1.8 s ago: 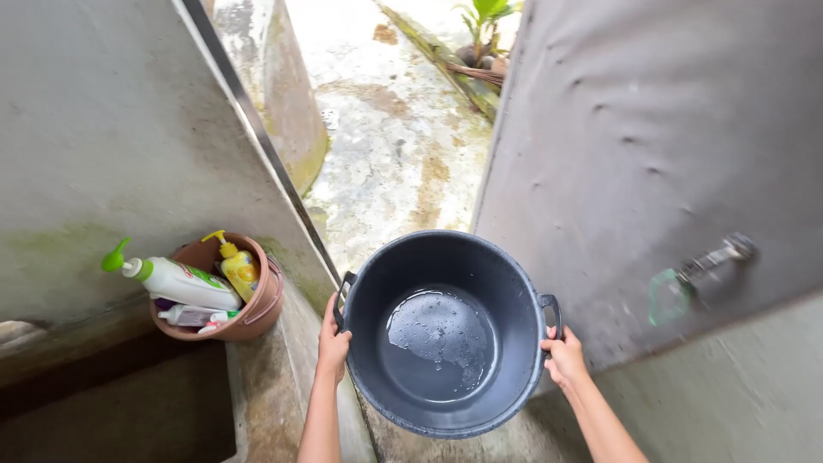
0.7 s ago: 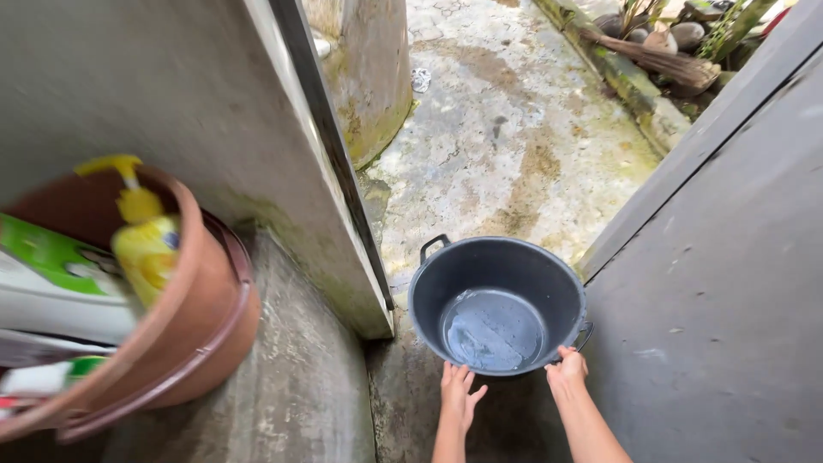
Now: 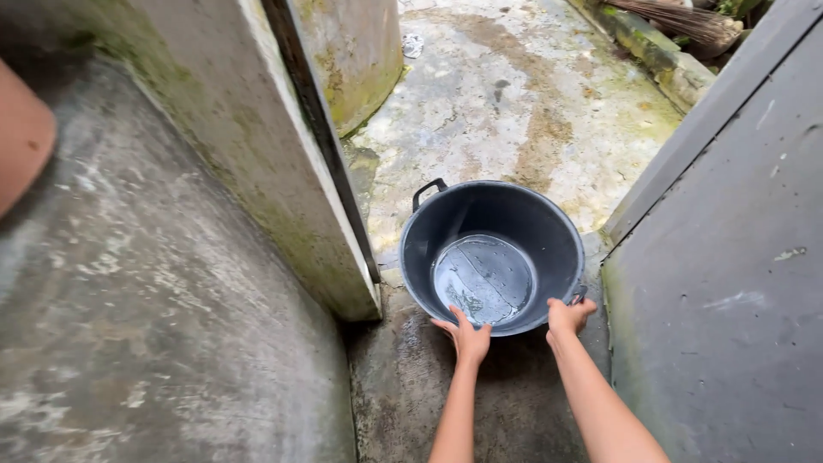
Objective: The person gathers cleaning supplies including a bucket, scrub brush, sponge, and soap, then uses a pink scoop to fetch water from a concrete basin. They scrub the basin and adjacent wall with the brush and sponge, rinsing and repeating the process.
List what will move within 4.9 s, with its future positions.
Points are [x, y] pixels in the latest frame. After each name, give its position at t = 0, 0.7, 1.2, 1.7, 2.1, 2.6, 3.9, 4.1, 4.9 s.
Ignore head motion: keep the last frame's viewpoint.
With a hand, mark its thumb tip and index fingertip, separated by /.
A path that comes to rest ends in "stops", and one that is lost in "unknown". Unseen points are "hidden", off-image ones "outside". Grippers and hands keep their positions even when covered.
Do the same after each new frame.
left hand: [491, 327]/[452, 309] [479, 302]/[471, 278] [455, 192]/[436, 166] outside unknown
right hand: [548, 300]/[579, 299] [531, 296]/[551, 263] [553, 204]/[573, 172] outside unknown

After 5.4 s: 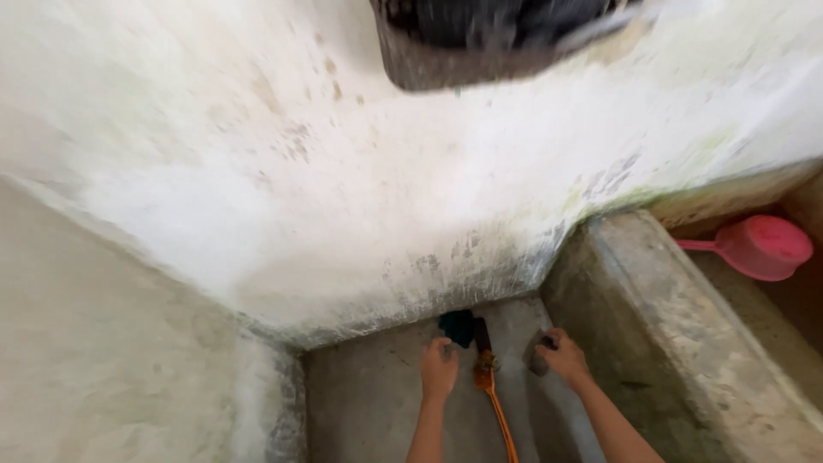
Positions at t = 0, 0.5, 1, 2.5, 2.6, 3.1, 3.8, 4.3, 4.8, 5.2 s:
green scouring pad: [457, 327] [454, 324] [453, 323] [515, 355] [531, 361] [570, 349] outside hidden hidden hidden
small scrub brush: [482, 333] [482, 333] [477, 322] [550, 357] [567, 352] [613, 385] outside hidden hidden hidden
small scrub brush: [541, 352] [546, 342] [498, 315] [559, 355] [572, 345] [622, 409] outside hidden hidden hidden
left hand: [453, 348]/[451, 338] [452, 340]/[448, 318] [452, 339]/[447, 325] [499, 344]/[498, 339] [527, 354]/[518, 340] [573, 357]/[555, 343] outside unknown
right hand: [536, 345]/[547, 330] [524, 349]/[533, 338] [467, 330]/[487, 322] [516, 367]/[529, 323] [521, 357]/[543, 318] [587, 373]/[585, 347] outside unknown

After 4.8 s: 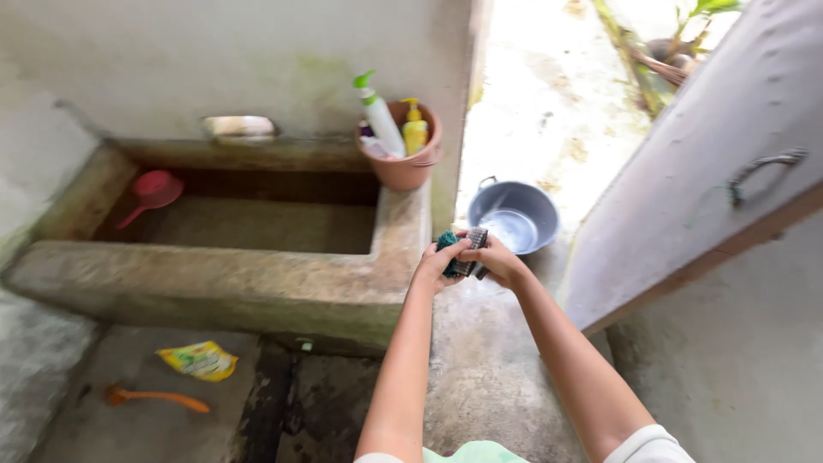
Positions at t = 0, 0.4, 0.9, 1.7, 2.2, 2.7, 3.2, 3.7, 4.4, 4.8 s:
green scouring pad: [447, 248] [526, 207] [535, 159] [518, 141] [510, 171] [505, 219] [501, 237] [495, 227] stops
small scrub brush: [468, 250] [547, 216] [558, 169] [537, 147] [525, 178] [516, 226] [501, 252] [501, 233] stops
small scrub brush: [481, 261] [571, 221] [591, 168] [566, 149] [551, 173] [533, 228] [519, 248] [522, 233] stops
left hand: [473, 238]/[453, 244] [552, 207]/[540, 210] [559, 162]/[548, 166] [536, 139]/[525, 145] [523, 169]/[513, 174] [515, 219]/[498, 220] [507, 242]/[495, 232] [510, 222]/[492, 215] [525, 90]/[516, 85] [527, 81]/[516, 73]
right hand: [450, 253]/[453, 239] [546, 208]/[562, 190] [577, 151]/[589, 146] [561, 143]/[579, 142] [549, 172]/[557, 169] [532, 227]/[542, 226] [523, 246]/[525, 239] [530, 214]/[541, 211] [562, 93]/[577, 91] [573, 86]/[585, 81]

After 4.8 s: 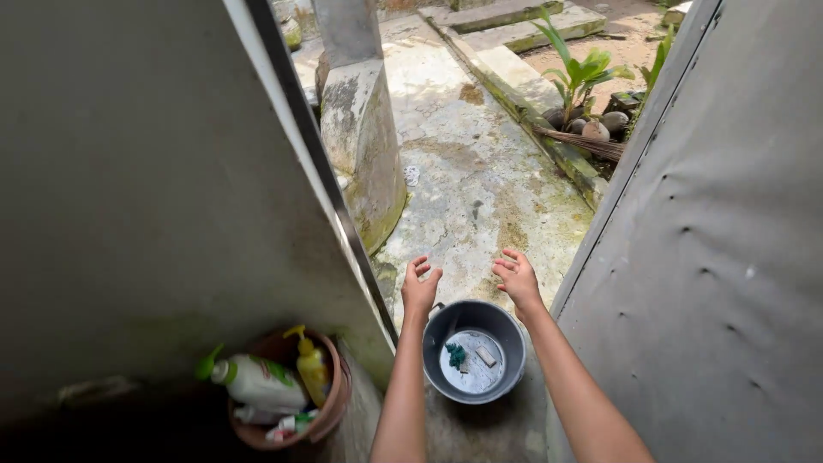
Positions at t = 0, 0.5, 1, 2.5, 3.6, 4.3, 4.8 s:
left hand: [440, 271]/[426, 259] [401, 359]/[384, 344] outside unknown
right hand: [493, 267]/[504, 251] [453, 325]/[459, 302] outside unknown

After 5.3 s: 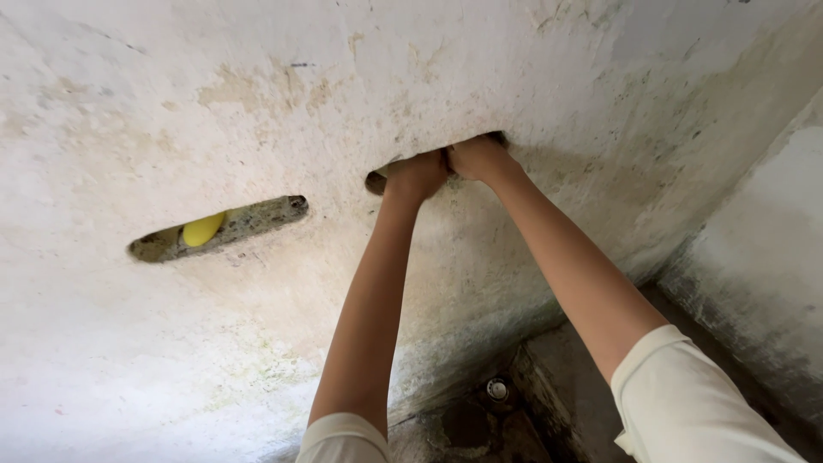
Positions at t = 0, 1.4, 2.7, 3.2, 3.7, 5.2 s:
pink and white sachet: hidden [446, 197] [435, 169] [436, 171] [392, 191] [273, 251]
white soap bar: [393, 168] [393, 168] [484, 150] [456, 181] [410, 208] [270, 260]
left hand: [443, 164]/[433, 164] [442, 195]/[446, 194] [425, 181]/[428, 179] [445, 180]/[450, 184] [407, 187]/[408, 192] [271, 253]/[281, 252]
right hand: [453, 150]/[451, 140] [432, 167]/[419, 162] [483, 153]/[487, 141] [454, 182]/[455, 170] [410, 187]/[411, 170] [304, 194]/[289, 187]

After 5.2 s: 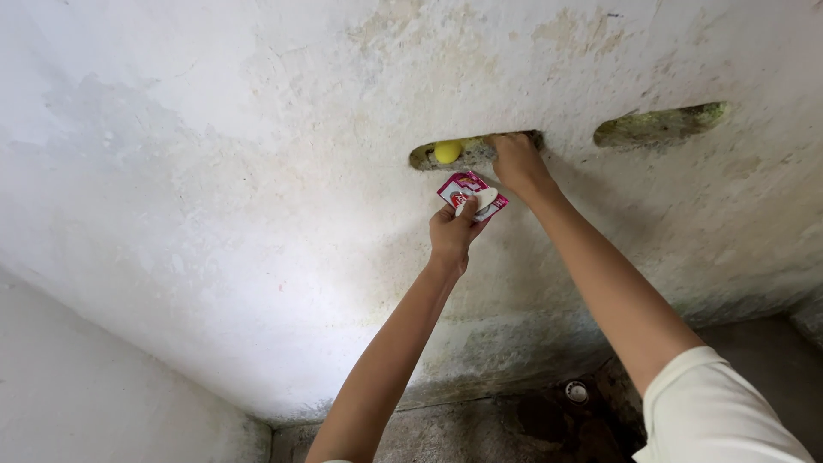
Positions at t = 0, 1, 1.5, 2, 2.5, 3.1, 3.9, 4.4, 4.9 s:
pink and white sachet: [471, 197] [443, 207] [450, 215] [450, 246] [494, 261] [616, 307] hidden hidden hidden
white soap bar: [478, 201] [449, 216] [455, 226] [475, 241] [494, 256] [617, 297] hidden hidden hidden
yellow soap bar: [447, 152] [441, 151] [450, 160] [457, 221] [533, 249] [624, 283] outside outside outside
left hand: [472, 197]/[474, 200] [434, 199]/[442, 213] [441, 207]/[450, 222] [422, 209]/[459, 227] [472, 222]/[493, 234] [627, 261]/[641, 291] outside outside outside
right hand: [501, 153]/[486, 146] [447, 165]/[436, 149] [445, 169]/[433, 153] [457, 237]/[442, 215] [488, 274]/[476, 242] [595, 304]/[617, 266] outside outside outside

